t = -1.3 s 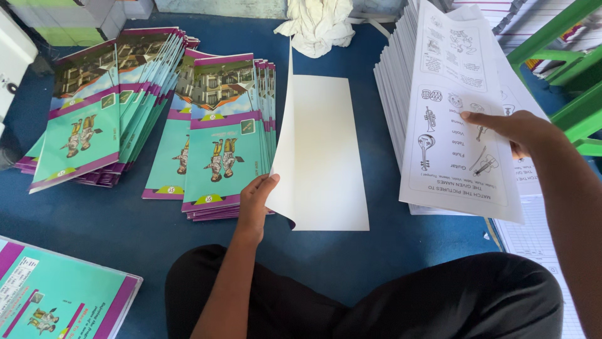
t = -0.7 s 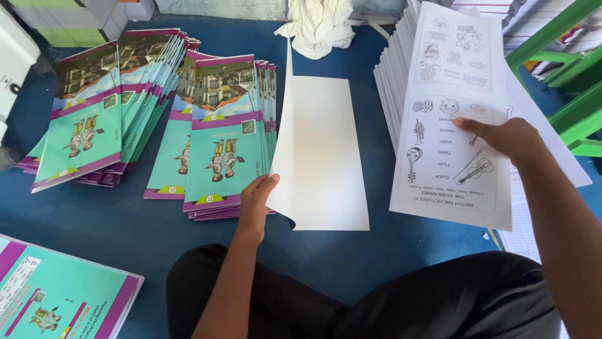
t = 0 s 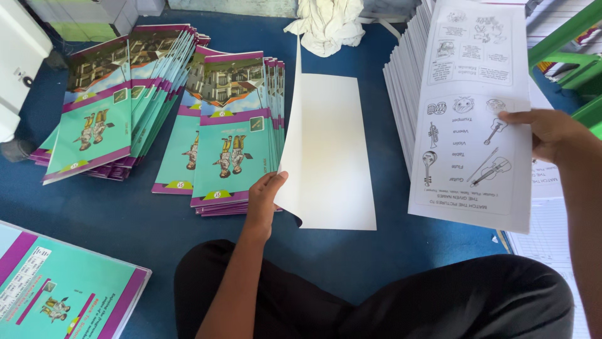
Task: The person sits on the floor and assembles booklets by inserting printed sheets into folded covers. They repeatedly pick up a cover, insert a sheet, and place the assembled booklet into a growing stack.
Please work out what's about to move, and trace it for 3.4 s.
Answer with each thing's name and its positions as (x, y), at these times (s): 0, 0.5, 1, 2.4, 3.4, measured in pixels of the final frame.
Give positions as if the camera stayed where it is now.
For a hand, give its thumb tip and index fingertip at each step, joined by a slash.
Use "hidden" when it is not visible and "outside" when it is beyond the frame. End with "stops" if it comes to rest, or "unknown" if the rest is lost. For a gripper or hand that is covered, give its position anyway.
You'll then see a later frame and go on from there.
teal and purple folded booklet cover with white inside: (326, 149) (326, 150) (306, 156) (333, 150) (329, 155)
white printed sheet with musical instrument drawings: (473, 113) (447, 101) (356, 131) (347, 240) (346, 243)
left hand: (284, 174)/(289, 176) (285, 174)/(291, 175) (296, 176)/(302, 168) (309, 204)/(299, 194) (298, 191)/(291, 180)
right hand: (499, 114)/(501, 118) (473, 80)/(474, 68) (372, 131)/(372, 121) (355, 157)/(355, 152) (350, 166)/(351, 164)

